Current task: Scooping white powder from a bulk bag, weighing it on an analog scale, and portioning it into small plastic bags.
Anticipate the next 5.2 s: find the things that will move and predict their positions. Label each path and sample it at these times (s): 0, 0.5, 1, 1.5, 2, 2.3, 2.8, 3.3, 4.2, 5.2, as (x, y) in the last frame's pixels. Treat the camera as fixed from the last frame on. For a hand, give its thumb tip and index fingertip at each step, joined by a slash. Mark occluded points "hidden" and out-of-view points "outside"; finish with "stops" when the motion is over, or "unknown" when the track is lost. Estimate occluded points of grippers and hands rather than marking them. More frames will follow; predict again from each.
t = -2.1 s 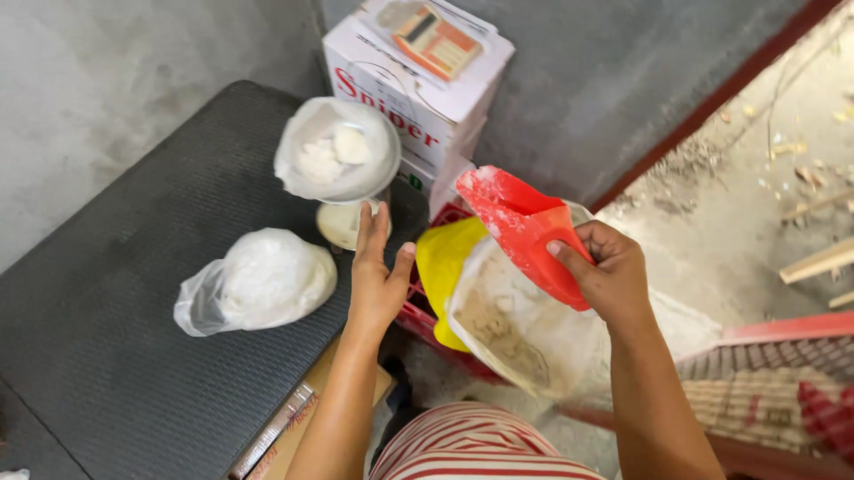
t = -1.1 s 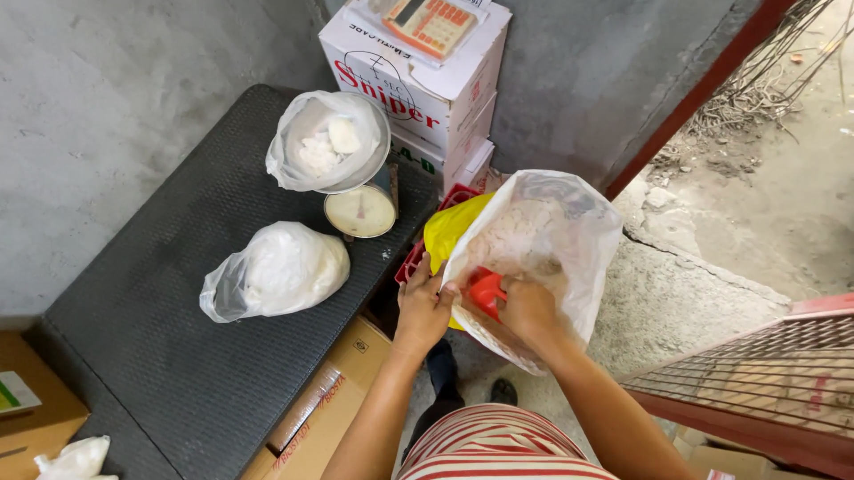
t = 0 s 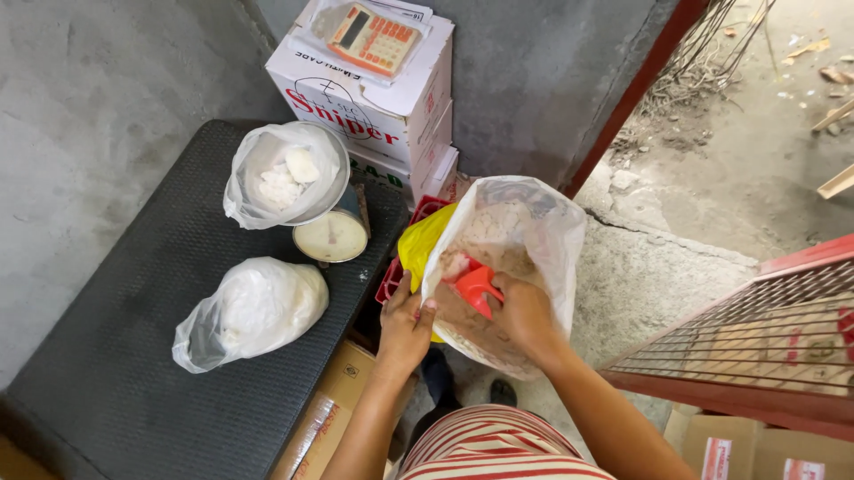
red plastic scoop: (476, 284) (523, 285) (412, 231) (231, 167) (214, 174) (221, 145) (426, 199) (526, 293) (455, 337) hidden
small clear plastic bag: (283, 175) (283, 175) (283, 175) (283, 175) (283, 175) (283, 175) (283, 175) (283, 175) (283, 175) (306, 169)
left hand: (433, 303)/(430, 291) (427, 287)/(401, 258) (308, 259)/(263, 237) (267, 220)/(238, 201) (246, 221)/(229, 197) (239, 223)/(211, 202) (334, 254)/(295, 222) (442, 300)/(416, 265) (332, 313)/(301, 282) (281, 200)/(253, 179)
right hand: (487, 297)/(493, 286) (549, 302)/(557, 292) (455, 227)/(463, 215) (263, 154)/(260, 142) (234, 152)/(242, 153) (269, 142)/(269, 124) (460, 204)/(467, 204) (553, 298)/(564, 288) (418, 263)/(425, 249) (338, 124)/(331, 114)

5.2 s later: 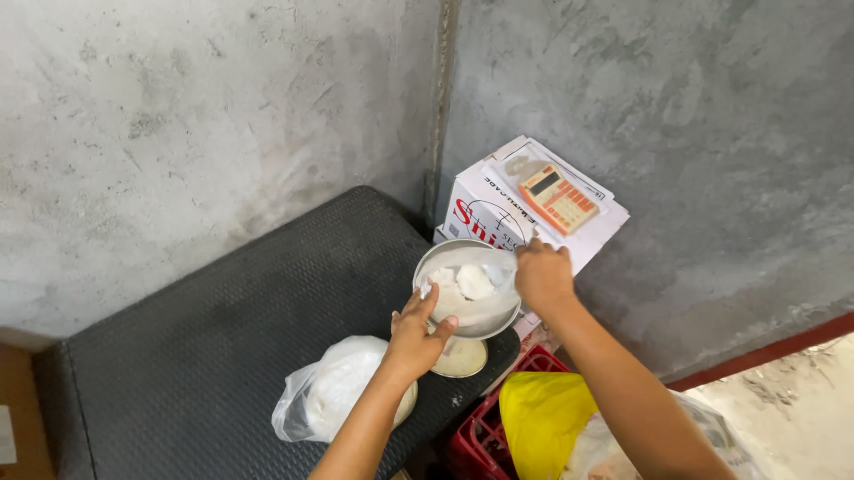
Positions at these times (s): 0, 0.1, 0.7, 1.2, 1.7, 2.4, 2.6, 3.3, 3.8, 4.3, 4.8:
small clear plastic bag: (466, 287) (468, 285) (470, 266) (485, 274) (476, 276) (468, 290) (472, 282) stops
left hand: (454, 320)/(431, 284) (454, 315)/(433, 280) (447, 252)/(438, 221) (487, 273)/(489, 247) (489, 269)/(479, 238) (485, 274)/(480, 263) (489, 262)/(487, 254) (471, 274)/(475, 270) (457, 254)/(460, 250) (473, 266)/(468, 264) (467, 268)/(466, 263)
right hand: (524, 269)/(520, 257) (531, 264)/(531, 257) (525, 224)/(524, 218) (518, 236)/(513, 230) (487, 256)/(482, 239) (558, 268)/(555, 262) (546, 309)/(537, 303) (496, 267)/(492, 257) (475, 276)/(481, 264) (481, 271)/(483, 267) (474, 270)/(479, 270)

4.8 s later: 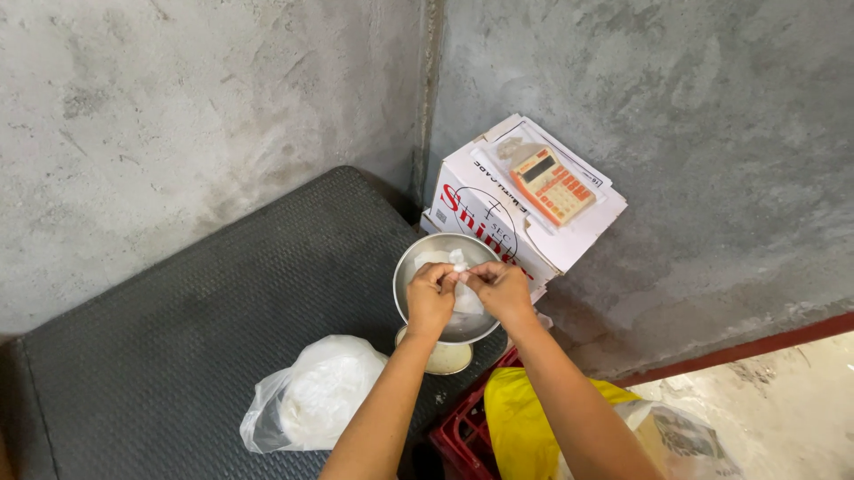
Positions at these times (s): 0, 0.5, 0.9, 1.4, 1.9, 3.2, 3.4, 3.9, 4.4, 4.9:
small clear plastic bag: (462, 287) (463, 290) (465, 290) (454, 291) (454, 291) (366, 395) outside outside outside outside
left hand: (456, 275)/(455, 270) (462, 281)/(457, 272) (454, 277)/(450, 274) (430, 297)/(402, 257) (419, 330)/(390, 290) (316, 460)/(314, 464) outside outside outside outside
right hand: (464, 276)/(469, 275) (471, 273)/(473, 272) (473, 269)/(475, 269) (489, 301)/(500, 274) (489, 320)/(501, 288) (368, 334)/(370, 320) outside outside outside outside

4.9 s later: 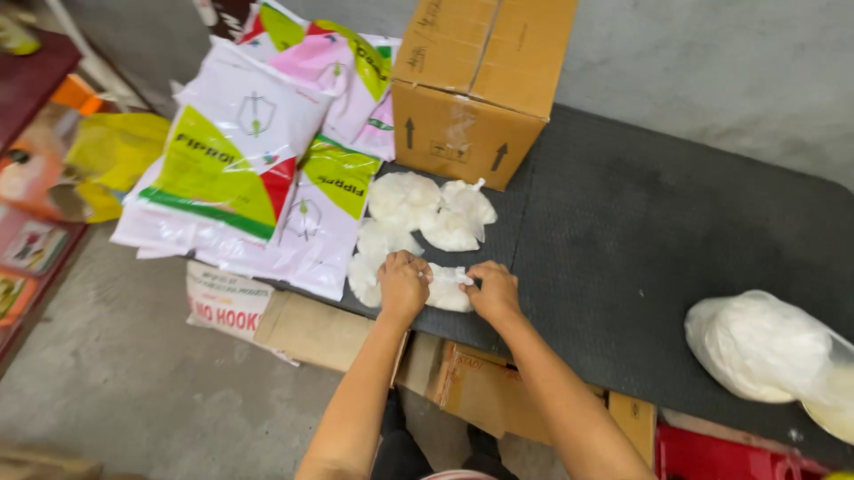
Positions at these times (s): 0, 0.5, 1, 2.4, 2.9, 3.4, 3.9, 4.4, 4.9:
small clear plastic bag: (448, 288) (442, 243) (463, 286) hidden hidden hidden hidden hidden hidden
small clear plastic bag: hidden hidden hidden (792, 326) outside outside outside outside outside
left hand: (427, 277)/(428, 275) (436, 251)/(434, 236) (623, 373)/(633, 358) (766, 315)/(774, 309) outside outside outside outside outside
right hand: (461, 286)/(467, 279) (468, 278)/(479, 263) (640, 402)/(665, 391) outside outside outside outside outside outside

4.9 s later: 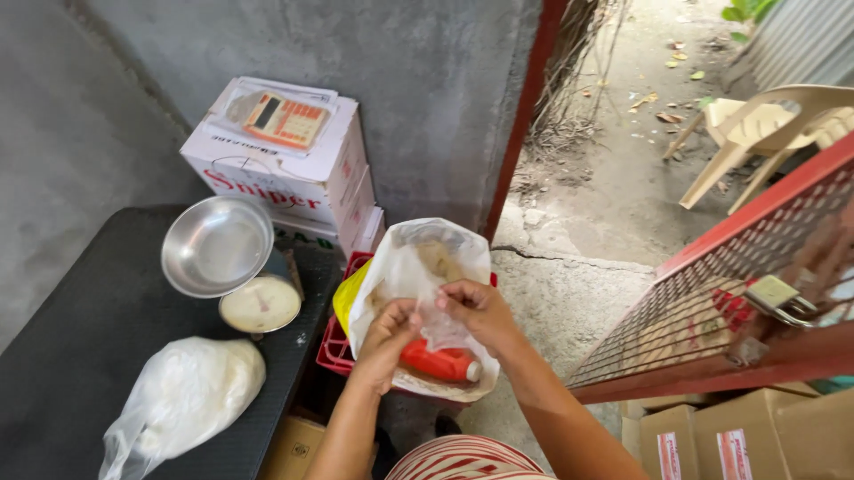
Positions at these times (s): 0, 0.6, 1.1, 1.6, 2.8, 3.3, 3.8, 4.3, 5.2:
red plastic scoop: (436, 361) (436, 361) (436, 361) (436, 361) (436, 361) (436, 361) (436, 361) (414, 357) (410, 326)
small clear plastic bag: (427, 296) (436, 298) (455, 282) (428, 268) (199, 242) (197, 243) (208, 261) stops
left hand: (422, 320)/(422, 308) (409, 280)/(414, 279) (408, 306)/(405, 293) (370, 272)/(386, 259) (153, 276)/(145, 229) (170, 275)/(141, 228) (206, 256)/(171, 219) (363, 323)/(340, 281) (364, 355)/(361, 342)
right hand: (441, 301)/(437, 297) (449, 307)/(475, 245) (504, 252)/(494, 246) (489, 236)/(473, 219) (235, 242)/(223, 197) (235, 250)/(209, 204) (241, 256)/(231, 216) (412, 348)/(410, 328) (424, 328)/(421, 321)

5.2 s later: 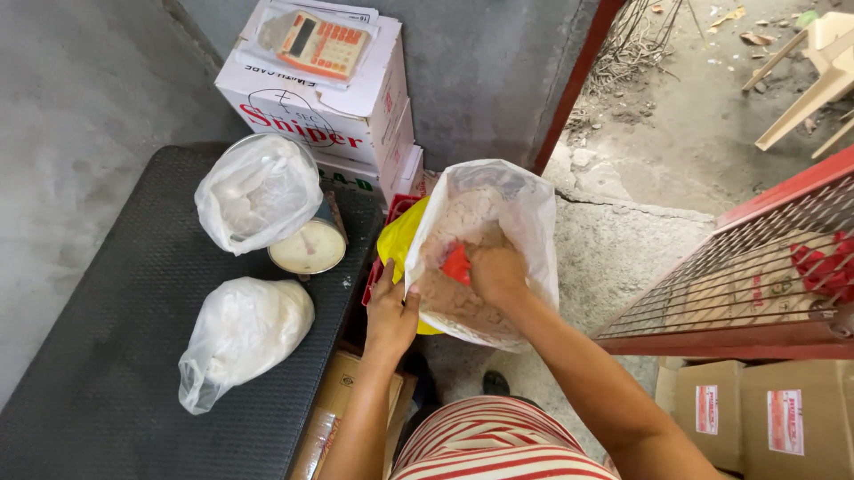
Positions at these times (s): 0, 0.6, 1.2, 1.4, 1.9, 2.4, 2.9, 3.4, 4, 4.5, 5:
red plastic scoop: (458, 264) (464, 262) (449, 258) (453, 260) (489, 266) (384, 216) (299, 179) (278, 167) (332, 180) (484, 207) (481, 274)
left hand: (416, 290)/(412, 277) (417, 288)/(414, 277) (417, 288)/(415, 280) (416, 288)/(412, 278) (404, 273)/(389, 247) (254, 258)/(220, 230) (245, 231)/(215, 208) (234, 232)/(199, 198) (236, 222)/(186, 194) (378, 263)/(350, 226) (422, 284)/(397, 260)
right hand: (475, 267)/(473, 259) (479, 268)/(479, 264) (456, 270)/(463, 260) (461, 275)/(469, 262) (507, 289)/(522, 280) (385, 236)/(399, 222) (274, 192)/(276, 170) (240, 174)/(245, 174) (307, 190)/(316, 183) (490, 225)/(500, 226) (511, 293)/(524, 286)

